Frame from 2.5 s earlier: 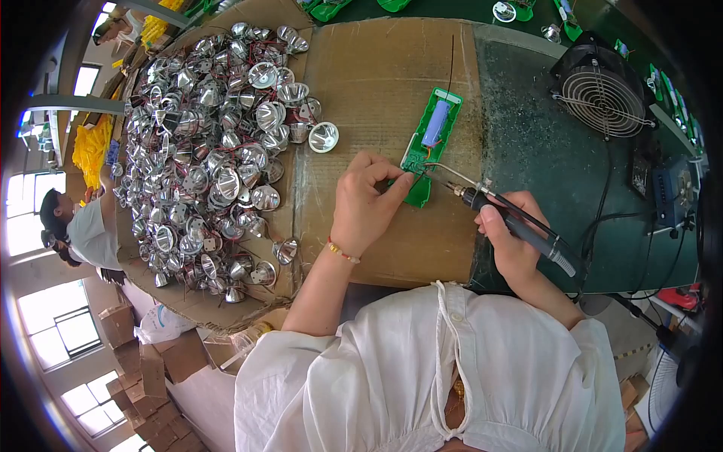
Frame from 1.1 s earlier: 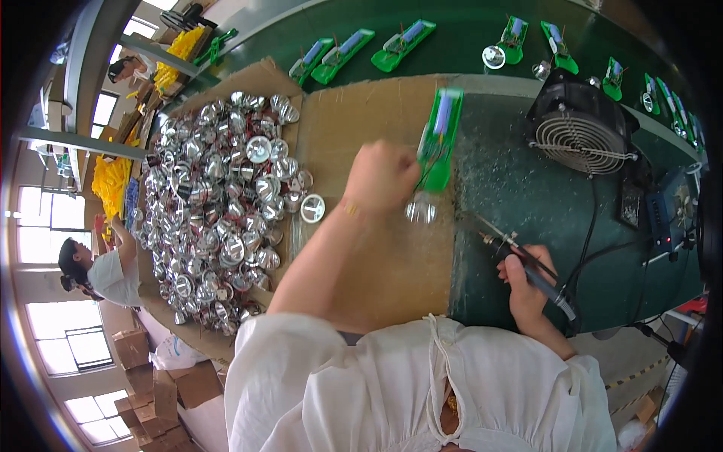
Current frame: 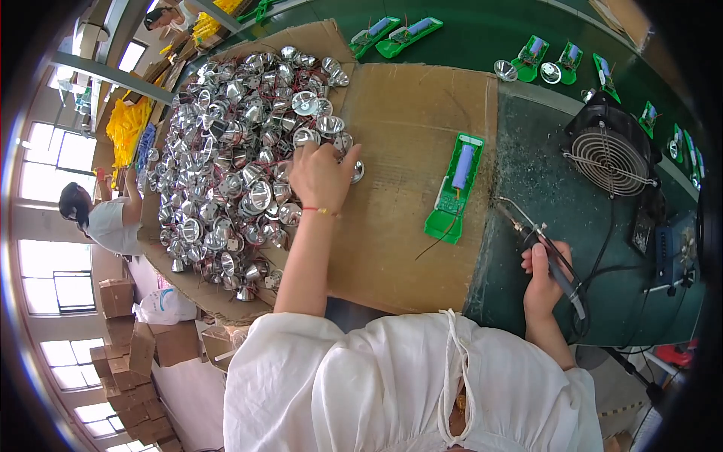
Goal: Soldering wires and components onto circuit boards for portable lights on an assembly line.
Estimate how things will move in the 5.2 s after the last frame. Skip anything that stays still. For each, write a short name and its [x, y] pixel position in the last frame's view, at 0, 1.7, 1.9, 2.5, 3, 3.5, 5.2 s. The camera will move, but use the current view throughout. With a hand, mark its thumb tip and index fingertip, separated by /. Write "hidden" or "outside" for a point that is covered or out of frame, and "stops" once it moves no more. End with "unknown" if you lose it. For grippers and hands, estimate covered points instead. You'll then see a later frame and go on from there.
soldering iron with solder feeder: [551, 262] [518, 262] [520, 262] [553, 272] [546, 267] [549, 256] [514, 273]
green light housing with battery: [455, 189] [455, 189] [455, 189] [460, 185] [508, 57] stops
green light housing with battery: [373, 36] [373, 36] [373, 36] [373, 36] [407, 29] [441, 155] [443, 200]
silver LED reflector cup: [355, 171] hidden hidden [426, 239] [487, 66] stops
left hand: [350, 150]/[333, 156] [439, 211]/[428, 215] [439, 210]/[427, 214] [426, 208]/[419, 212] [429, 50]/[414, 45] [443, 200]/[426, 203] [423, 224]/[416, 228]
right hand: [538, 243]/[540, 240] [495, 241]/[502, 241] [497, 242]/[504, 241] [538, 248]/[541, 244] [525, 246]/[531, 244] [537, 238]/[539, 236] [494, 254]/[499, 253]

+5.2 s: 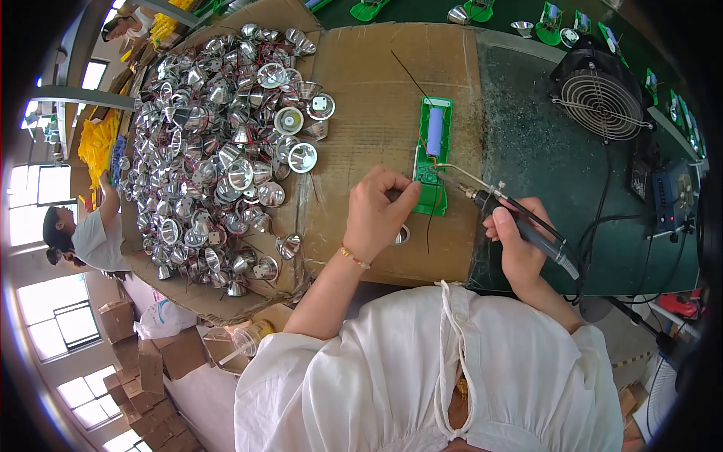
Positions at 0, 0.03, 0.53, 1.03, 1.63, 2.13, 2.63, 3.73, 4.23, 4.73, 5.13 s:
soldering iron with solder feeder: [520, 226] [522, 226] [531, 232] [524, 235] [535, 233] [562, 222] [549, 221] [554, 224] [519, 226] [532, 225] [540, 232]
green light housing with battery: [432, 156] [432, 156] [432, 156] [432, 156] [432, 156] [439, 134] outside stops
green light housing with battery: [368, 8] [368, 8] [368, 8] [368, 8] [368, 8] [368, 8] outside [433, 154] stops
silver LED reflector cup: [401, 235] [401, 234] [405, 229] hidden hidden [446, 204] [447, 10] stops
silver LED reflector cup: hidden hidden hidden hidden hidden hidden hidden [367, 186] [407, 224] [409, 223] [405, 215]
left hand: [412, 185]/[406, 190] [413, 185]/[407, 190] [410, 185]/[404, 187] [423, 188]/[415, 187] [423, 183]/[412, 186] [412, 165]/[405, 174] [400, 11]/outside [371, 136]/[375, 140] [416, 181]/[409, 185] [417, 180]/[410, 185] [384, 167]/[377, 167]
right hand: [495, 208]/[500, 207] [499, 208]/[503, 206] [506, 215]/[510, 210] [494, 217]/[501, 213] [512, 214]/[517, 209] [540, 196]/[540, 194] [525, 200]/[529, 199] [531, 201]/[533, 199] [488, 211]/[498, 208] [504, 206]/[509, 203] [514, 210]/[518, 209]

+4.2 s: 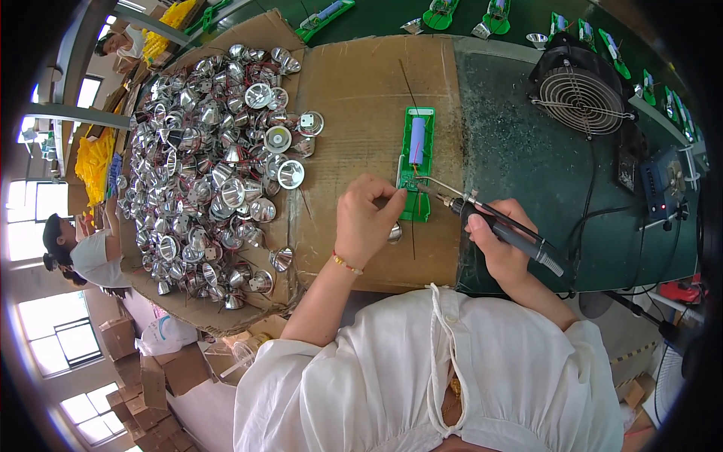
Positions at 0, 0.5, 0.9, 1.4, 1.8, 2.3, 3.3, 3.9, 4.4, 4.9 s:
soldering iron with solder feeder: [503, 228] [515, 226] [524, 232] [516, 236] [507, 234] [519, 234] [539, 223] [542, 214] stops
green light housing with battery: [324, 18] [324, 18] [324, 18] [324, 18] [324, 18] [324, 18] [355, 8] [407, 124] [410, 167] [410, 167]
silver LED reflector cup: [393, 233] [395, 232] [390, 224] [397, 232] [394, 237] [394, 237] [410, 23] [410, 23] [410, 23] hidden
silver LED reflector cup: [310, 123] [310, 123] [310, 123] [310, 123] [310, 123] [310, 123] [310, 123] [310, 123] [359, 171] [359, 184]
left hand: [400, 191]/[394, 195] [401, 190]/[395, 195] [368, 179]/[361, 179] [401, 197]/[397, 194] [404, 196]/[400, 196] [405, 197]/[400, 196] [354, 13]/outside [403, 161]/[399, 112] [358, 182]/[340, 152] [371, 169]/[359, 175]
right hand: [471, 215]/[481, 212] [486, 210]/[491, 207] [496, 213]/[502, 211] [489, 222]/[495, 216] [478, 221]/[486, 215] [496, 216]/[501, 211] [513, 202]/[519, 199] [522, 193]/[523, 192] [526, 188]/[526, 185] [525, 184]/[525, 183]

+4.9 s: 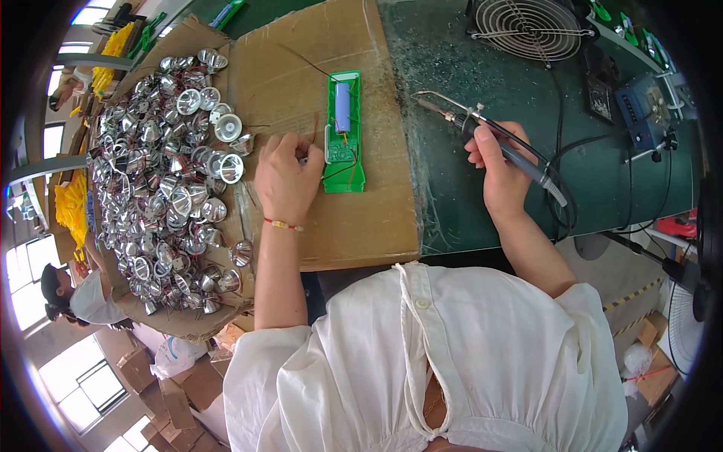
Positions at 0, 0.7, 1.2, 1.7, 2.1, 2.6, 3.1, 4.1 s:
soldering iron with solder feeder: [512, 155] [505, 177] [460, 183] [454, 182] [466, 185] [469, 186] stops
silver LED reflector cup: [305, 162] hidden hidden hidden hidden hidden [345, 213] [342, 206]
left hand: [313, 143]/[303, 153] [330, 158]/[329, 164] [333, 171]/[332, 178] [334, 171]/[335, 177] [335, 171]/[334, 178] [343, 167]/[334, 169] [332, 168]/[328, 168] [338, 170]/[332, 165]
right hand: [480, 127]/[482, 126] [467, 159]/[474, 150] [420, 174]/[431, 166] [419, 173]/[427, 167] [429, 171]/[437, 163] [432, 175]/[442, 167] stops

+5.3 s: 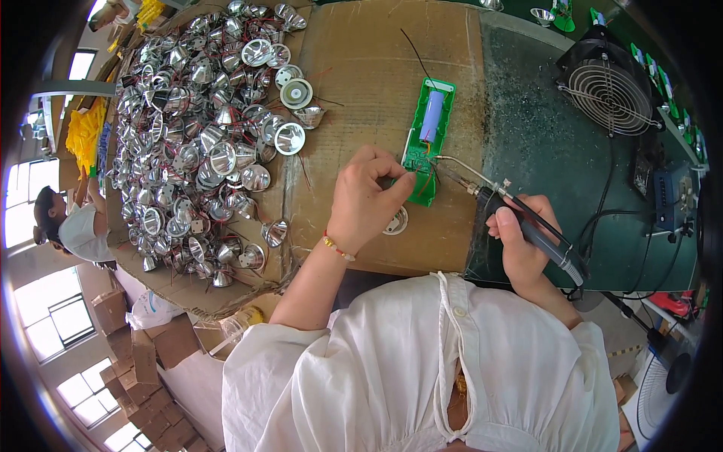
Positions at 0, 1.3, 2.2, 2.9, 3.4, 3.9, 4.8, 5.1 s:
soldering iron with solder feeder: [529, 231] [526, 227] [520, 222] [609, 216] [578, 222] [570, 216] [575, 211] [573, 229]
green light housing with battery: [427, 141] [427, 141] [427, 141] [427, 141] [445, 89] outside stops
silver LED reflector cup: [394, 220] [398, 220] [397, 218] [407, 223] [442, 159] outside stops
left hand: [410, 177]/[403, 177] [404, 177]/[400, 181] [405, 178]/[399, 180] [396, 179]/[392, 180] [394, 125]/[390, 137] outside [314, 75]/[308, 68] [352, 86]/[349, 86]
right hand: [499, 210]/[508, 203] [496, 209]/[505, 203] [493, 207]/[501, 199] [605, 189]/[608, 183] [562, 194]/[565, 192] [554, 199]/[558, 198] [561, 186]/[560, 183] [553, 203]/[560, 196]

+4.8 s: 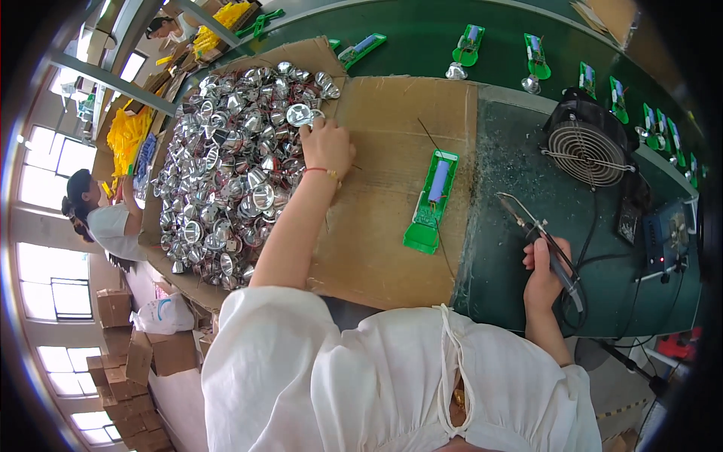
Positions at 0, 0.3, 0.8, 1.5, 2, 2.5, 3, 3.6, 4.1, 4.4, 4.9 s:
soldering iron with solder feeder: [554, 260] [548, 275] [505, 275] [506, 277] [515, 275] [516, 279] [504, 269] [513, 271] [540, 270] [546, 258] [539, 265]
green light housing with battery: [432, 201] [432, 201] [432, 201] [432, 201] [432, 201] [432, 201] [432, 201] [432, 201] [432, 201] [453, 124] [460, 64]
silver LED reflector cup: hidden [372, 176] hidden hidden hidden [396, 252] [401, 254] [401, 254] [396, 255] [430, 176] [420, 76]
left hand: [346, 137]/[342, 131] [372, 152]/[371, 151] [421, 223]/[417, 222] [420, 222]/[416, 224] [421, 222]/[415, 223] [398, 235]/[404, 229] [416, 223]/[410, 226] [415, 221]/[409, 227] [405, 220]/[402, 221] [435, 141]/[428, 143] [393, 75]/[391, 48]
right hand: [540, 238]/[541, 236] [529, 252]/[537, 247] [481, 260]/[490, 255] [483, 259]/[492, 255] [492, 255]/[500, 250] [494, 261]/[501, 257] [479, 252]/[487, 249] [490, 252]/[497, 249] [522, 248]/[528, 245] [529, 237]/[533, 236] [520, 245]/[526, 243]

